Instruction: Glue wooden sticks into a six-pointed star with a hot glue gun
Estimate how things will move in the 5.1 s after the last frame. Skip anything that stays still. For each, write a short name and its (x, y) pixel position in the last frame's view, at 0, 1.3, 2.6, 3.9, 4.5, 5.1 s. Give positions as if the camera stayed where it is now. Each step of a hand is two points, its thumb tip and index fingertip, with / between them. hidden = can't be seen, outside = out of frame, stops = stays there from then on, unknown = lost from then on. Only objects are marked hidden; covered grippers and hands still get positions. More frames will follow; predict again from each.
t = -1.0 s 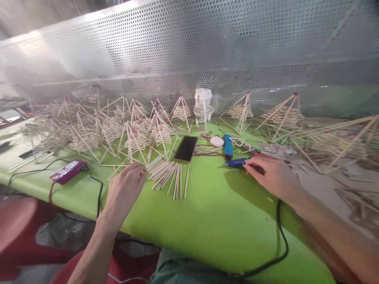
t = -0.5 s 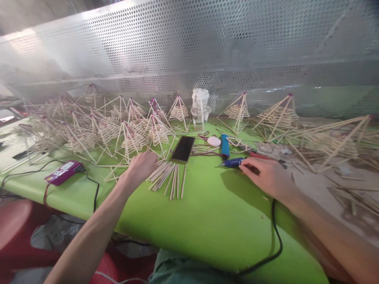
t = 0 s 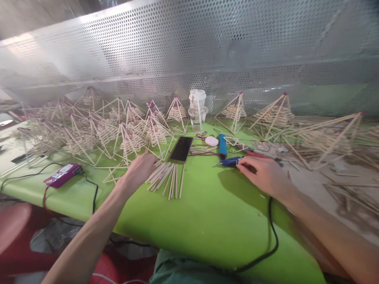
short wooden stick: hidden hidden (226, 180) (230, 185) (231, 187) (228, 192)
short wooden stick: hidden hidden hidden hidden (221, 194) (213, 195)
right hand: (239, 165)/(239, 168) (222, 183)/(222, 186) (225, 176)/(227, 180) (225, 175)/(227, 179) (227, 181)/(226, 179) (231, 188)/(224, 189)

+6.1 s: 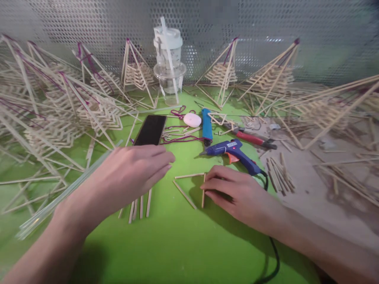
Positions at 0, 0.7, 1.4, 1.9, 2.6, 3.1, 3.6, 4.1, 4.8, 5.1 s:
short wooden stick: (185, 194) (185, 194) (186, 201) (181, 153) (168, 143) (168, 143) (160, 140) (170, 164) (184, 197) (184, 197)
small wooden stick triangle: (218, 118) (218, 118) (218, 118) (218, 115) (187, 146) (186, 144) (202, 122) (221, 116) stops
left hand: (168, 166)/(167, 173) (148, 144)/(162, 144) (181, 192)/(182, 204) (187, 154)/(185, 160) (172, 137)/(166, 148) (172, 137)/(166, 149) (165, 134)/(163, 145) (182, 190)/(187, 200) (154, 199)/(159, 204) (154, 174)/(151, 186)
right hand: (208, 189)/(200, 191) (210, 186)/(203, 187) (223, 129)/(219, 118) (213, 126)/(214, 113) (178, 163)/(178, 138) (176, 163)/(178, 139) (193, 134)/(199, 118) (222, 113)/(228, 112) (232, 155)/(247, 158) (228, 156)/(246, 161)

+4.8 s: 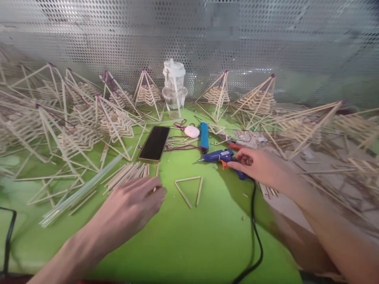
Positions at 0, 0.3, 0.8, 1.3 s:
left hand: (160, 194)/(163, 200) (160, 174)/(157, 184) (177, 179)/(185, 177) (166, 161)/(161, 146)

